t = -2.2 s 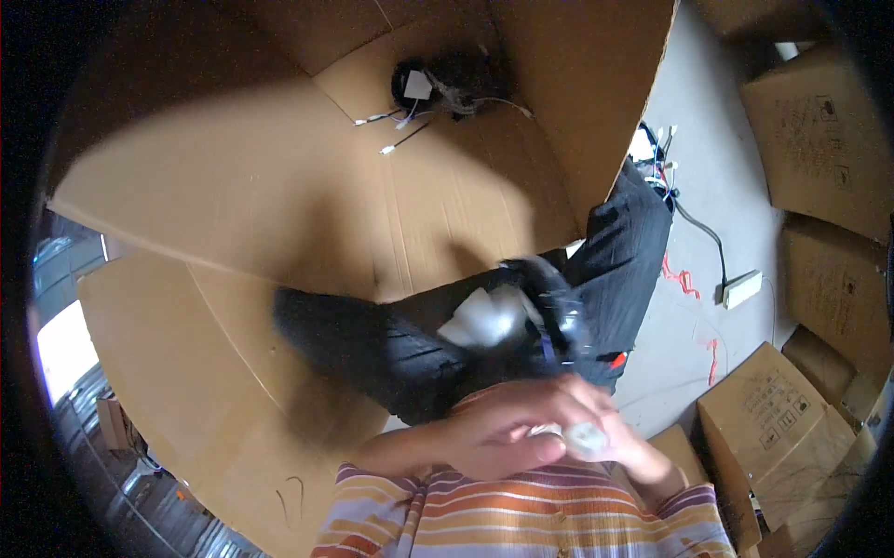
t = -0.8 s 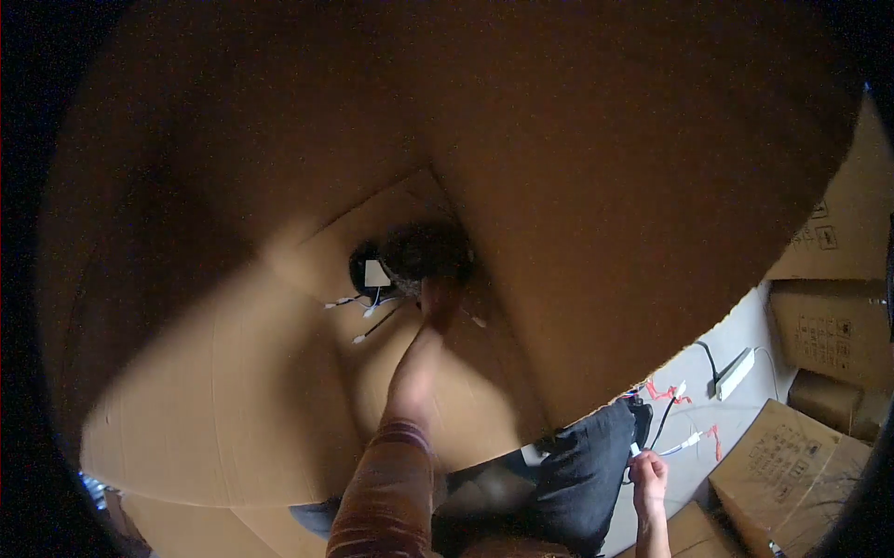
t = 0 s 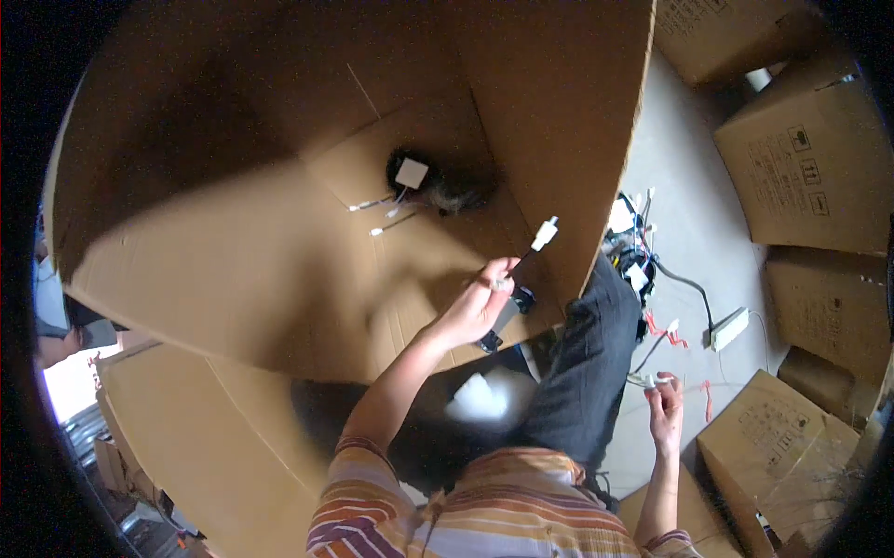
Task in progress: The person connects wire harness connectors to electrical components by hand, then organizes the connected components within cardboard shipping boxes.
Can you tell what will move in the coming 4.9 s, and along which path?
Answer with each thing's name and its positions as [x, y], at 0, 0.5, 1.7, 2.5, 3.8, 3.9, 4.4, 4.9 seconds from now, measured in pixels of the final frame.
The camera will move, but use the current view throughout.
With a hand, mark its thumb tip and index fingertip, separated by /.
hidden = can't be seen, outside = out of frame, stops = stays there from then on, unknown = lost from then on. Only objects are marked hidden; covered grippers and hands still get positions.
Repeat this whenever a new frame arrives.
black lamp with wire harness: [503, 315] [491, 404] [496, 432] [496, 420] [483, 415] [487, 415] [496, 410] [488, 409]
test cable with white connector: [651, 381] [565, 492] [552, 529] [601, 506] [602, 500] [613, 501] [583, 518] [590, 510]
left hand: [509, 285]/[514, 265] [517, 466]/[536, 443] [539, 541]/[512, 526] [531, 490]/[545, 484] [541, 505]/[551, 500] [527, 496]/[536, 490] [526, 500]/[536, 497] [546, 502]/[552, 495]
right hand: [655, 390]/[650, 393] [586, 495]/[587, 493] [572, 524]/[568, 524] [615, 508]/[612, 508] [616, 504]/[616, 508] [623, 504]/[622, 510] [598, 519]/[598, 521] [603, 514]/[606, 515]

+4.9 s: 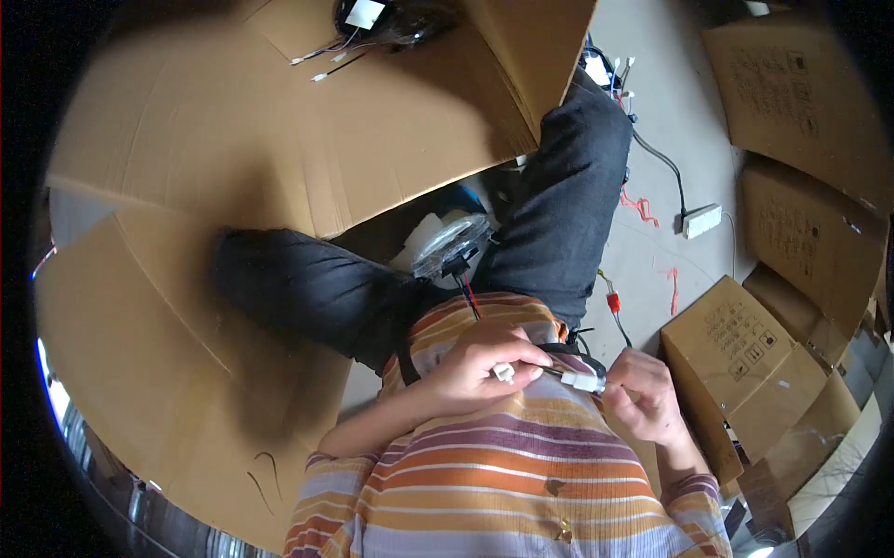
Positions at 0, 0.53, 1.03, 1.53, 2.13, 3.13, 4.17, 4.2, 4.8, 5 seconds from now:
black lamp with wire harness: [451, 246] [462, 258] [140, 338] [148, 495] hidden hidden hidden hidden hidden hidden
black lamp with wire harness: [422, 22] [422, 22] [422, 22] [422, 22] [422, 22] [404, 11] [459, 213] [458, 217] [482, 219] [476, 233]
test cable with white connector: [594, 384] [618, 387] [585, 340] [561, 378] [568, 308] [531, 284] [558, 291] [557, 294] [542, 324] [546, 333]
left hand: [536, 372]/[545, 362] [557, 389]/[561, 380] unknown
right hand: [610, 390]/[614, 391] [637, 388]/[636, 386] [604, 349]/[598, 340] [585, 377]/[580, 372] [576, 314]/[569, 305] [554, 292]/[544, 274] [574, 298]/[572, 286] [575, 300]/[572, 287] [564, 323]/[564, 314] [560, 332]/[567, 324]

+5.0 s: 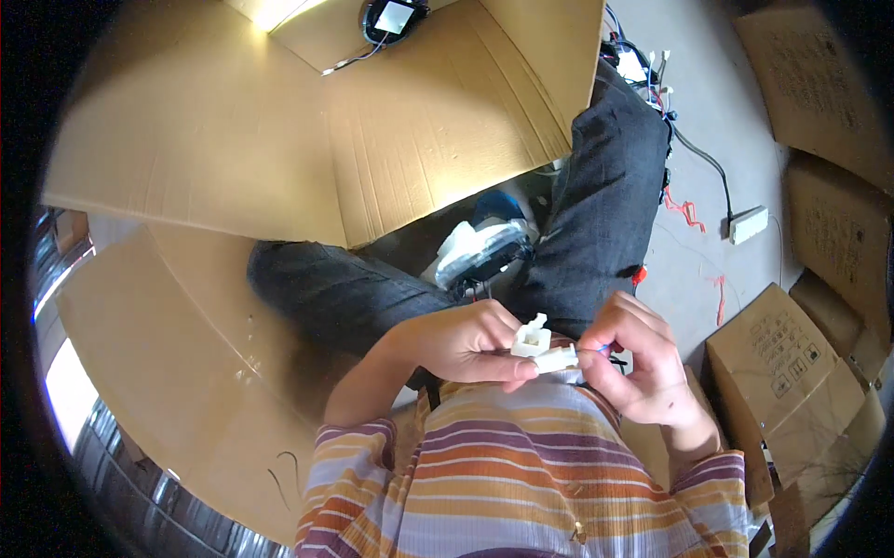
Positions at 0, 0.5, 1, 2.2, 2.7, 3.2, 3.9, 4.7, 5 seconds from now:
black lamp with wire harness: [483, 252] [477, 262] [485, 243] [456, 263] hidden hidden hidden hidden hidden
black lamp with wire harness: [393, 17] [393, 17] [393, 17] [393, 17] [393, 17] [393, 17] [406, 29] [380, 12] [452, 137]
test cable with white connector: [566, 359] [605, 360] [603, 367] [653, 363] [614, 352] [583, 331] [595, 229] [542, 275] [544, 332]
left hand: [527, 383]/[508, 386] [530, 348]/[551, 326] [523, 346]/[558, 313] [529, 383]/[558, 348] unknown
right hand: [581, 358]/[589, 349] [623, 362]/[627, 361] [625, 370]/[630, 372] [658, 365]/[660, 366] [625, 352]/[627, 354] [607, 327]/[605, 326] [592, 226]/[585, 227] [569, 279]/[561, 280] [568, 339]/[564, 335]

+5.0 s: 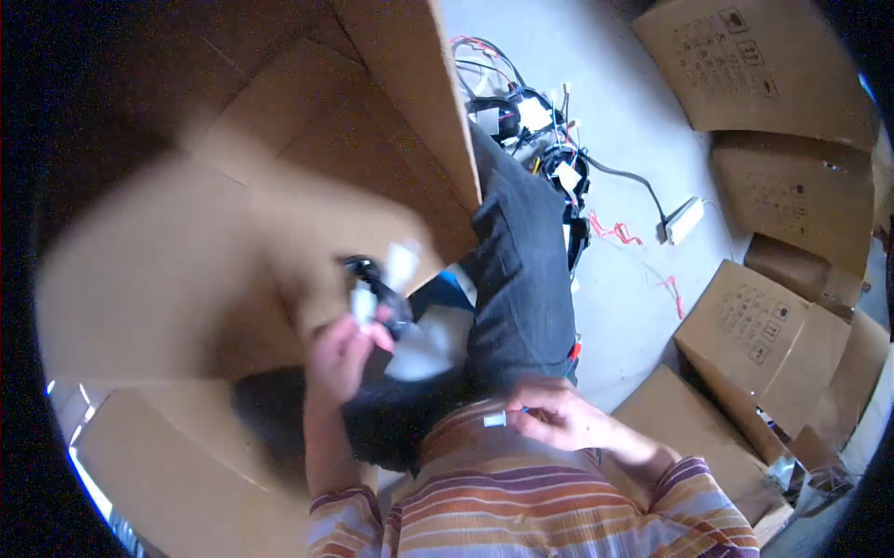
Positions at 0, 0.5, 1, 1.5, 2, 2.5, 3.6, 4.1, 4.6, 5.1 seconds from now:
black lamp with wire harness: [377, 290] [466, 367] [457, 358] [477, 363] [472, 371] [482, 378] [506, 386] hidden hidden hidden
black lamp with clear oval lens: [576, 237] [576, 237] [576, 237] [576, 237] [576, 237] [576, 237] [576, 237] [576, 237] [557, 246] [650, 304]
test cable with white connector: [494, 418] [582, 453] [560, 439] [544, 443] [584, 467] [595, 458] [600, 437] [591, 327] [612, 295] [612, 295]
left hand: [359, 322]/[376, 319] [496, 419]/[507, 409] [494, 410]/[513, 395] [493, 412]/[504, 396] [480, 440]/[484, 427] [481, 445]/[485, 434] [432, 471]/[435, 457] unknown
right hand: [515, 419]/[512, 416] [571, 433]/[565, 432] [556, 421]/[554, 425] [544, 428]/[543, 426] [581, 441]/[579, 438] [588, 431]/[587, 429] [596, 412]/[599, 408] [588, 323]/[586, 324] [558, 284]/[556, 283] [586, 339]/[587, 338]

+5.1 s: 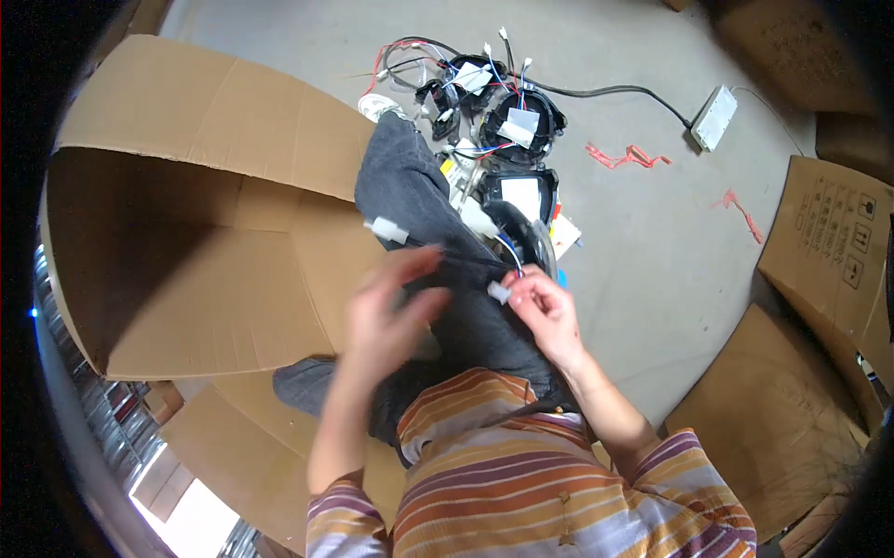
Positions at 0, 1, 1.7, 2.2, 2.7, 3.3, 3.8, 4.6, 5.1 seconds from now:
black lamp with clear oval lens: [520, 237] [350, 329] [363, 329] [386, 320] [381, 327] [397, 322] [390, 318] [408, 317] [390, 332]
test cable with white connector: [564, 234] [527, 429] [538, 406] [536, 412] [529, 433] [517, 425] [493, 440] [483, 454] [518, 470]
left hand: [430, 298]/[424, 260] [475, 358]/[480, 313] [468, 360]/[479, 329] [453, 376]/[468, 350] [427, 394]/[439, 387] [428, 401]/[439, 393] [456, 443]/[456, 435] [441, 454]/[439, 444] [399, 441]/[425, 450]
right hand: [512, 298]/[510, 296] [526, 442]/[525, 433] [525, 428]/[533, 423] [534, 427]/[537, 423] [521, 442]/[520, 441] [517, 440]/[521, 437] [501, 447]/[508, 443] [495, 461]/[499, 458] [508, 472]/[508, 468]

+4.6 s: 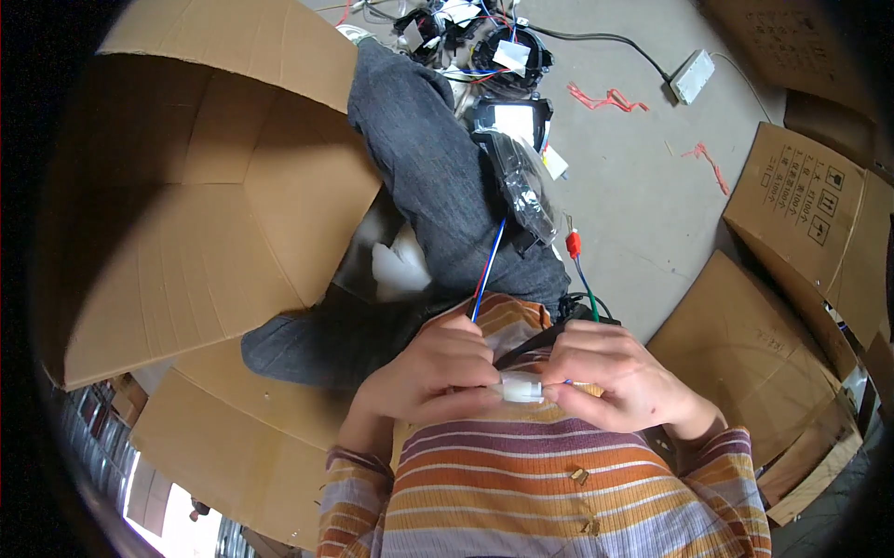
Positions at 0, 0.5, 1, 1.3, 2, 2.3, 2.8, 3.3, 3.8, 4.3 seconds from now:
test cable with white connector: [528, 389] [577, 400] [616, 409] [620, 407] [596, 402] [594, 402] [526, 424] [536, 385] [535, 377] [665, 213]
left hand: [486, 398]/[481, 387] [451, 389]/[471, 396] [448, 389]/[477, 400] [429, 371]/[459, 394] [422, 388]/[445, 402] [428, 386]/[448, 401] [458, 404]/[466, 395] [493, 394]/[481, 379] [512, 389]/[496, 381] [353, 393]/[394, 379]
right hand: [560, 390]/[563, 386] [591, 395]/[583, 393] [628, 401]/[610, 405] [630, 399]/[615, 407] [609, 397]/[595, 399] [607, 398]/[593, 398] [551, 421]/[559, 418] [558, 389]/[567, 386] [559, 377]/[563, 375] [673, 225]/[670, 232]

